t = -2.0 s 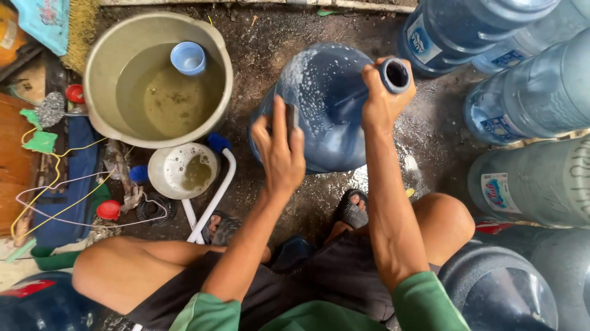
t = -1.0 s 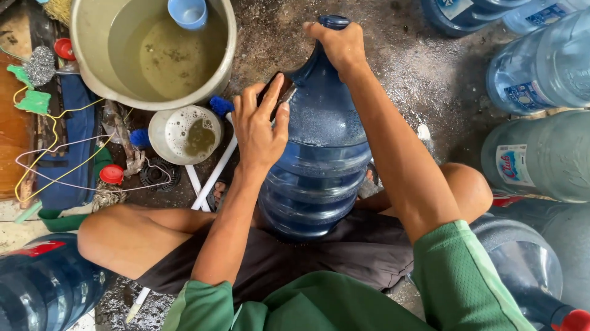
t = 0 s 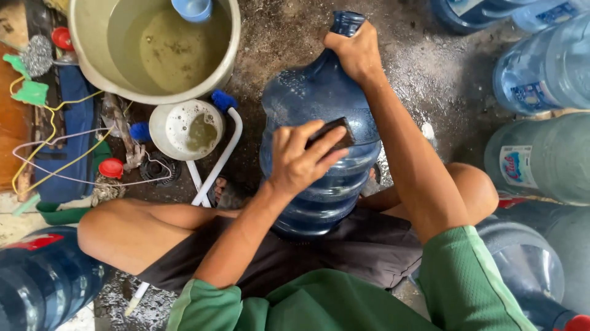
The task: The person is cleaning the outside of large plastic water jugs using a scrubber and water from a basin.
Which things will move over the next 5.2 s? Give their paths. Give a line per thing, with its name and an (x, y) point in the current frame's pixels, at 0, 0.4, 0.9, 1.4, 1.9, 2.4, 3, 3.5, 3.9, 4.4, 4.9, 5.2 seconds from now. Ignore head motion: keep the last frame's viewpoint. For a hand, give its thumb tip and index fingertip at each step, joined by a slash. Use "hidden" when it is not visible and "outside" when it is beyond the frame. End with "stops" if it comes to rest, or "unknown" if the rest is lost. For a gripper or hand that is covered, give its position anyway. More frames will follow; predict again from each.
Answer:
small brown scrub brush: (332, 136) (320, 112) (296, 74) (332, 125) (290, 107) (260, 106) (268, 93) (193, 145) (197, 117) (295, 119) (270, 73) (291, 71)
left hand: (334, 135)/(327, 113) (322, 117)/(309, 95) (321, 92)/(315, 74) (334, 123)/(337, 102) (320, 130)/(311, 113) (276, 113)/(262, 101) (283, 110)/(270, 92) (196, 146)/(191, 149) (194, 128)/(189, 119) (306, 131)/(299, 107) (280, 89)/(282, 71) (294, 88)/(308, 76)
right hand: (328, 39)/(335, 44) (327, 37)/(336, 42) (332, 10)/(323, 22) (335, 16)/(328, 20) (330, 12)/(328, 12) (340, 10)/(340, 11) (349, 16)/(344, 19) (348, 11)/(362, 17) (336, 11)/(352, 17) (319, 8)/(338, 17) (321, 8)/(333, 13) (313, 11)/(326, 6)

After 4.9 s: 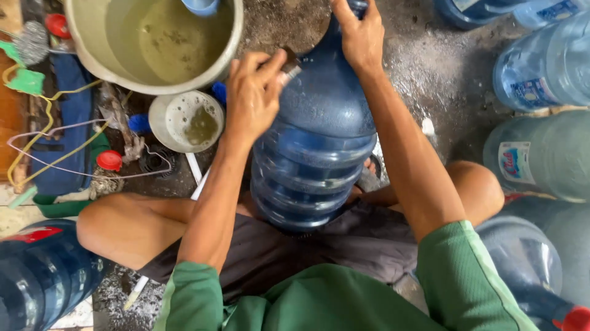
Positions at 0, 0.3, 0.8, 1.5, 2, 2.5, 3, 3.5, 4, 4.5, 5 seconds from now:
dark blue plastic water jug: (315, 131) (315, 136) (315, 141) (315, 139) (316, 138) (319, 138) (319, 139) (321, 141) (325, 146) (322, 141) (336, 143)
small brown scrub brush: (285, 66) (305, 66) (346, 120) (341, 126) (293, 111) (294, 94) (332, 113) (281, 77) (314, 123) (282, 72) (314, 96)
left hand: (293, 83)/(297, 65) (307, 83)/(321, 72) (324, 111)/(342, 103) (334, 132)/(344, 112) (314, 132)/(315, 113) (297, 111)/(289, 86) (323, 113)/(336, 95) (299, 98)/(296, 75) (309, 117)/(296, 82) (290, 71)/(292, 50) (316, 100)/(310, 75)
right hand: (337, 5)/(346, 11) (329, 8)/(341, 4) (335, 8)/(344, 20) (330, 15)/(341, 14) (339, 14)/(358, 15) (344, 9)/(361, 10) (335, 13)/(351, 15) (355, 13)/(364, 18) (358, 20)/(369, 23) (367, 18)/(375, 18) (380, 13)/(404, 23)

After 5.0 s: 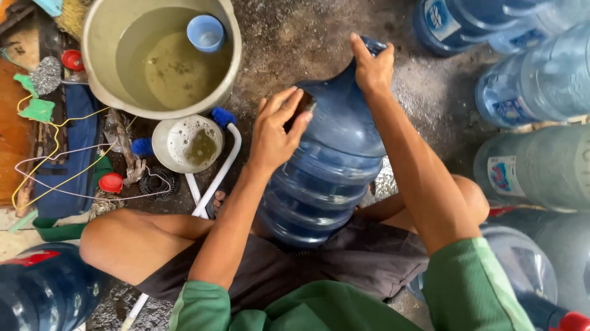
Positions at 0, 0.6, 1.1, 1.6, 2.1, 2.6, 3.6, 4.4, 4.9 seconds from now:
dark blue plastic water jug: (324, 154) (309, 153) (306, 154) (301, 145) (300, 147) (297, 147) (305, 153) (306, 153) (301, 148)
small brown scrub brush: (300, 108) (267, 99) (316, 130) (256, 93) (304, 120) (280, 102) (299, 121) (257, 106) (266, 127)
left hand: (302, 110)/(296, 89) (270, 103)/(260, 86) (319, 131)/(315, 115) (276, 106)/(269, 85) (299, 118)/(293, 98) (294, 110)/(293, 93) (306, 134)/(316, 124) (265, 113)/(262, 93) (284, 134)/(254, 90)
right hand: (355, 38)/(378, 46) (329, 43)/(344, 48) (321, 49)/(339, 38) (310, 45)/(318, 38) (314, 41)/(330, 32) (307, 45)/(321, 32) (310, 47)/(324, 43) (313, 45)/(326, 40) (307, 45)/(315, 34)

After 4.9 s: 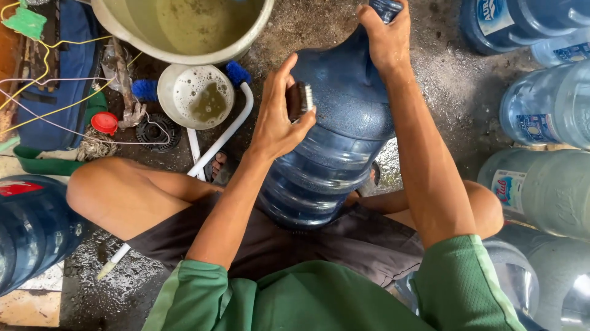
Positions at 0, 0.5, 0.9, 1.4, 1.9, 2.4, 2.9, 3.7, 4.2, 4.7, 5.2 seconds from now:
dark blue plastic water jug: (327, 129) (330, 126) (333, 128) (334, 131) (333, 130) (338, 133) (336, 129) (334, 128) (329, 128) (336, 130) (327, 125)
small brown scrub brush: (300, 100) (302, 127) (316, 133) (308, 122) (218, 110) (214, 108) (249, 80) (303, 82) (329, 99) (290, 78) (313, 96)
left hand: (316, 111)/(295, 55) (319, 123)/(316, 112) (323, 116)/(329, 111) (316, 112)/(319, 112) (206, 86)/(211, 84) (219, 117)/(209, 114) (238, 97)/(233, 81) (328, 105)/(315, 81) (327, 107)/(313, 78) (297, 95)/(286, 67) (319, 110)/(300, 83)
right hand: (362, 12)/outside (364, 10)/(368, 13) (368, 14)/(373, 15) (373, 20)/(374, 23) (380, 19)/(384, 21) (384, 24)/(389, 26) (393, 13)/(396, 16) (375, 13)/(379, 14) (366, 6)/(381, 4) (360, 22)/(376, 21) (354, 16)/(373, 10)

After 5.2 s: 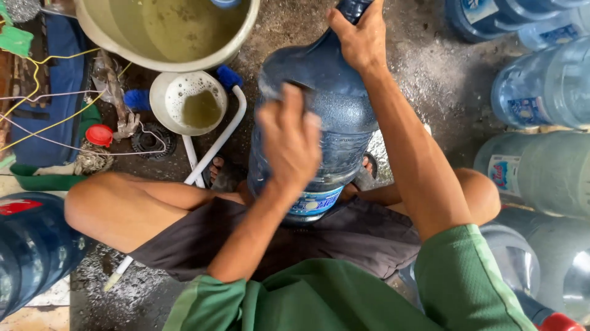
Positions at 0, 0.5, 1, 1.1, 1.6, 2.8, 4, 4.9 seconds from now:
dark blue plastic water jug: (315, 124) (315, 120) (315, 128) (315, 128) (314, 134) (318, 136) (321, 134) (313, 129)
small brown scrub brush: (298, 97) (334, 113) (268, 69) (282, 72) (338, 119) (292, 62) (266, 72) (297, 95)
left hand: (305, 111)/(283, 85) (327, 116)/(320, 89) (284, 80)/(277, 58) (288, 79)/(280, 56) (329, 108)/(334, 86) (307, 81)/(310, 59) (277, 82)/(270, 66) (300, 103)/(289, 81)
right hand: (334, 14)/(353, 7) (343, 11)/(360, 2) (336, 18)/(355, 5) (337, 18)/(356, 7) (331, 22)/(354, 12) (331, 23)/(355, 12) (346, 27)/(364, 14) (336, 10)/(365, 8)

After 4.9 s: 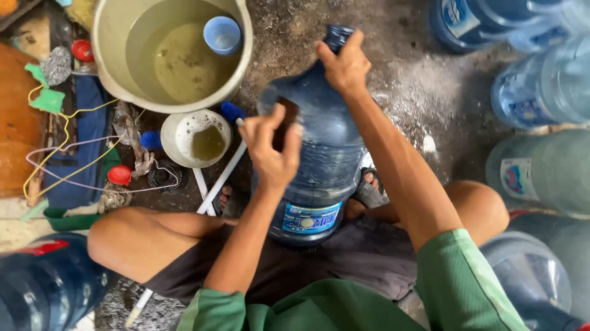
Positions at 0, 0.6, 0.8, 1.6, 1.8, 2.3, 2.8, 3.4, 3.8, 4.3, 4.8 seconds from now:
small brown scrub brush: (287, 118) (257, 108) (268, 113) (247, 108) (318, 130) (288, 107) (269, 92) (322, 118) (310, 118) (259, 100) (252, 104)
left hand: (290, 124)/(278, 106) (264, 121)/(250, 100) (275, 122)/(257, 94) (270, 122)/(258, 98) (314, 132)/(302, 104) (298, 115)/(300, 98) (283, 97)/(285, 86) (315, 127)/(326, 116) (302, 124)/(313, 123) (270, 120)/(267, 103) (268, 123)/(264, 112)
right hand: (319, 43)/(346, 38) (312, 46)/(321, 49) (312, 42)/(317, 40) (310, 44)/(311, 51) (312, 46)/(318, 42) (308, 47)/(314, 44) (307, 44)/(314, 38) (307, 46)/(314, 44) (308, 48)/(314, 45) (306, 49)/(312, 46) (314, 49)/(320, 45)

